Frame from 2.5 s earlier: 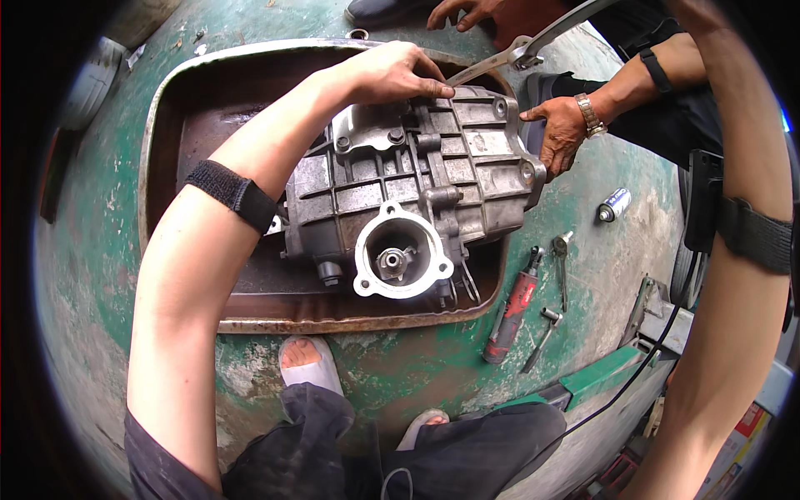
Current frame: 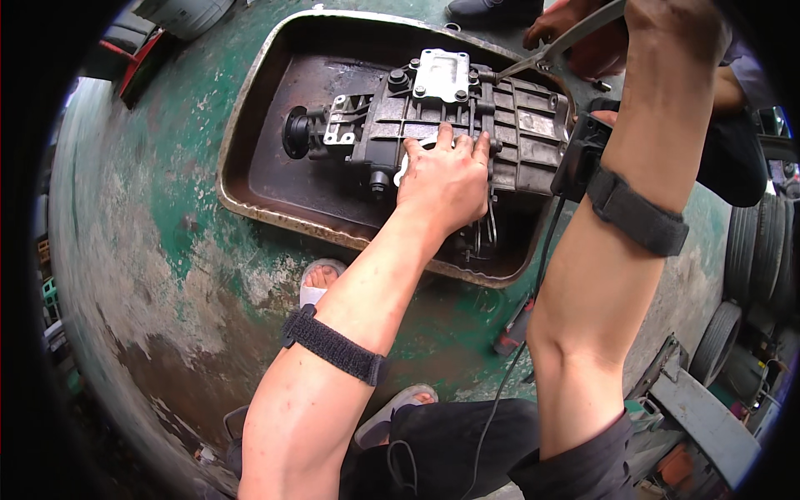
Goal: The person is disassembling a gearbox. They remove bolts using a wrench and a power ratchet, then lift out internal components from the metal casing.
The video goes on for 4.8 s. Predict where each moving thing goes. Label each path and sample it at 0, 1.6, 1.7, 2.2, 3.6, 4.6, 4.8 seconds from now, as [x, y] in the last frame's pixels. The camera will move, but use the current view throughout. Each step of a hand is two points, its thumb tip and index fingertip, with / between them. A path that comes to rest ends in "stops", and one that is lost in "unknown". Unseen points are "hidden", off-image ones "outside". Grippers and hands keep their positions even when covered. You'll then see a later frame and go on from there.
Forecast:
long combination wrench: hidden [630, 56] [671, 135] [591, 240] [579, 234] [644, 158] [634, 124]
short combination wrench: hidden [519, 147] [512, 144] [507, 138] [541, 75] stops
left hand: [472, 175]/[479, 132] [517, 107]/[537, 107] [496, 126]/[516, 119] [499, 133]/[518, 131] [559, 80]/[542, 81] [538, 89]/[535, 66] [540, 89]/[541, 83]

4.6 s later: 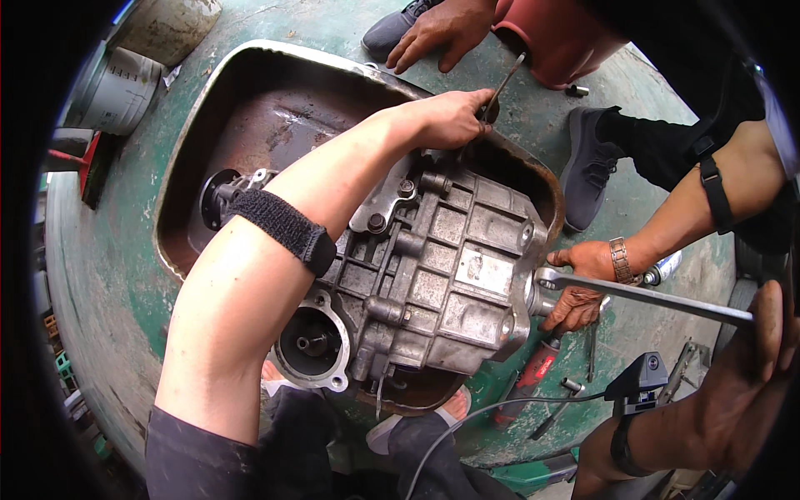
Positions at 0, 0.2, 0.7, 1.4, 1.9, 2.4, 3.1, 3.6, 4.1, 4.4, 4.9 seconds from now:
long combination wrench: [662, 299] [656, 261] [615, 41] [590, 28] [599, 46] [583, 46] [576, 48] [566, 43] [583, 60] [588, 68] [576, 58]
short combination wrench: [492, 101] [493, 97] [505, 108] [509, 109] [509, 113] [510, 110] [501, 120] [502, 113] [513, 144] [517, 149] [507, 147]
left hand: [494, 130]/[487, 93] [497, 129]/[498, 117] [498, 144]/[488, 126] [498, 142]/[496, 137] [500, 142]/[490, 139] [495, 141]/[489, 131] [470, 174]/[462, 164] [472, 161]/[448, 155] [447, 222]/[378, 153] [450, 207]/[395, 151] [460, 190]/[394, 144]

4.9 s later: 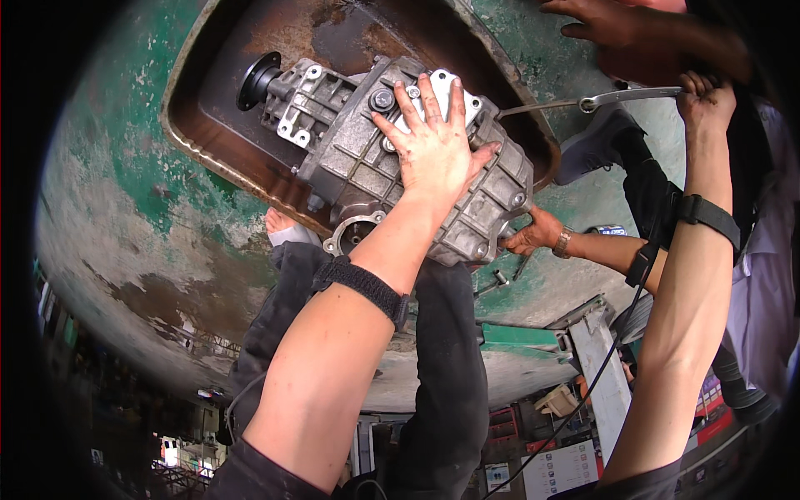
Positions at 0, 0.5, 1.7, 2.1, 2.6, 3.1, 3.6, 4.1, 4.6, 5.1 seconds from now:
long combination wrench: [644, 92] [643, 94] [641, 88] [642, 84] [645, 87] [653, 85] [656, 93] [663, 127] [534, 323] [519, 325]
short combination wrench: [540, 107] [539, 106] [540, 108] [540, 109] [541, 107] [539, 108] [539, 108] [534, 121] [532, 127] [531, 132]
left hand: [490, 141]/[454, 80] [478, 127]/[461, 86] [478, 129]/[467, 101] [480, 129]/[469, 104] [475, 128]/[467, 101] [473, 125]/[467, 100] [477, 127]/[468, 110] [478, 128]/[471, 111] [478, 124]/[474, 97] [512, 142]/[521, 127]
right hand: [713, 68]/[712, 79] [713, 68]/[719, 91] [703, 50]/[712, 71] [701, 30]/[702, 38] [704, 48]/[704, 59] [662, 53]/[664, 86] [662, 60]/[666, 90] [667, 89]/[670, 126] [524, 295]/[508, 316] [524, 309]/[513, 333]

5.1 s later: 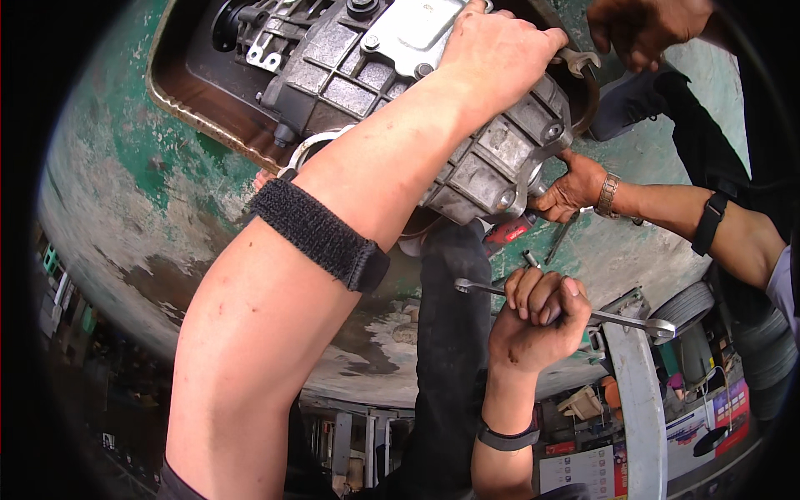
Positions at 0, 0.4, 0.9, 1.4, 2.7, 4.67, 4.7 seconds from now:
long combination wrench: [562, 307] [583, 301] [487, 367] [483, 322] [478, 317] stops
short combination wrench: [560, 55] [629, 119] [468, 305] [493, 301] [492, 274] stops
hand ratchet with black grip: [512, 276] [512, 276] [512, 276] [512, 276] [527, 275] [477, 251] [474, 250]
deep steel socket: [530, 259] [530, 259] [530, 259] [530, 259] [528, 261] [451, 209] [448, 210]
left hand: [537, 58]/[546, 42] [610, 118]/[623, 105] [486, 308]/[466, 309] [245, 234]/[242, 227] [323, 228]/[315, 222] [456, 171]/[478, 147] [456, 173]/[478, 148]
right hand: [570, 282]/[553, 320] [590, 270]/[569, 305] [457, 329]/[459, 313] [479, 302]/[478, 308] [520, 271]/[522, 269] [433, 243]/[455, 232] [431, 243]/[455, 234]

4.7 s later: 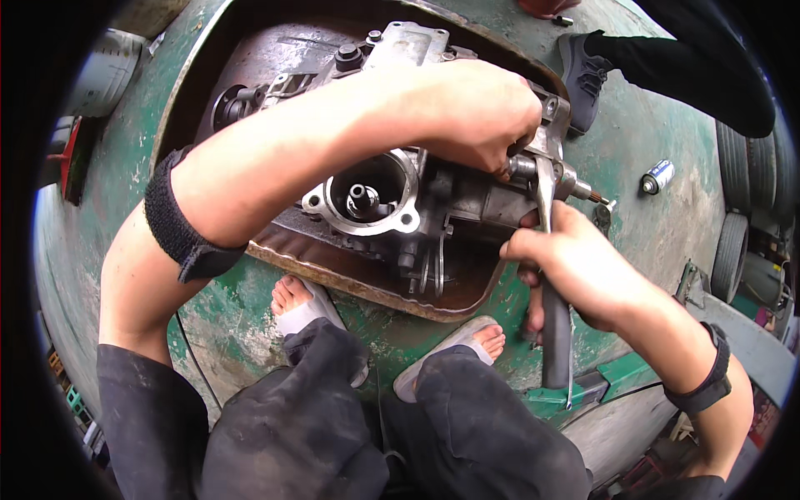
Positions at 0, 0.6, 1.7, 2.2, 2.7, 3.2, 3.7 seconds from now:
hand ratchet with black grip: [550, 260] [540, 264] [525, 256] [638, 274] [668, 291] [648, 335] [602, 312]
deep steel socket: [514, 165] [490, 167] [498, 178] [619, 187] [573, 250] [545, 316] [588, 263]
left hand: [494, 171]/[500, 145] [492, 172]/[493, 152] [508, 185]/[539, 171] [622, 204]/[639, 178] [579, 266]/[615, 238] [513, 321]/[558, 298] [524, 284]/[562, 241]
right hand: [509, 250]/[524, 243] [517, 267]/[507, 239] [477, 271]/[490, 243] [622, 269]/[608, 238] [632, 293]/[605, 264] [565, 350]/[547, 319] [596, 299]/[582, 290]

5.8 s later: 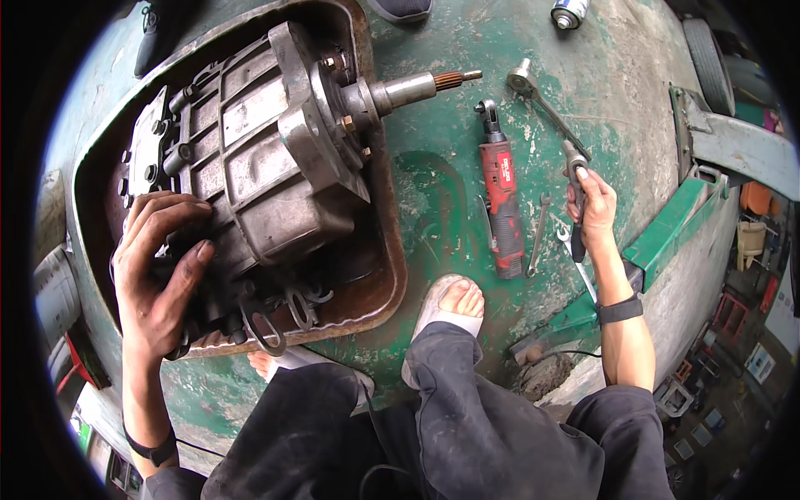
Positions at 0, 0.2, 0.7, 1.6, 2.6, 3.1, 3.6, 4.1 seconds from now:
hand ratchet with black grip: [580, 206] [585, 209] [591, 186] [594, 202] stops
deep steel socket: [570, 150] [573, 152] [562, 150] [446, 239] [248, 357] [243, 295] [265, 308] [331, 294]
red power ratchet: [501, 190] [501, 190] [501, 190] [501, 190] [501, 188] [518, 265] [437, 311] [441, 321]
left hand: [206, 252]/[195, 215] [205, 252]/[195, 214] [201, 250]/[195, 215] [302, 332]/[271, 221] [250, 393]/[258, 330] [249, 335]/[230, 278] [273, 347]/[256, 292] [319, 353]/[289, 305]
right hand: [580, 169]/[569, 174] [589, 165]/[575, 177] [574, 177]/[585, 175] [433, 270]/[437, 180] [493, 194]/[504, 178] [480, 339]/[493, 236] [427, 371]/[419, 282] [438, 365]/[418, 293]

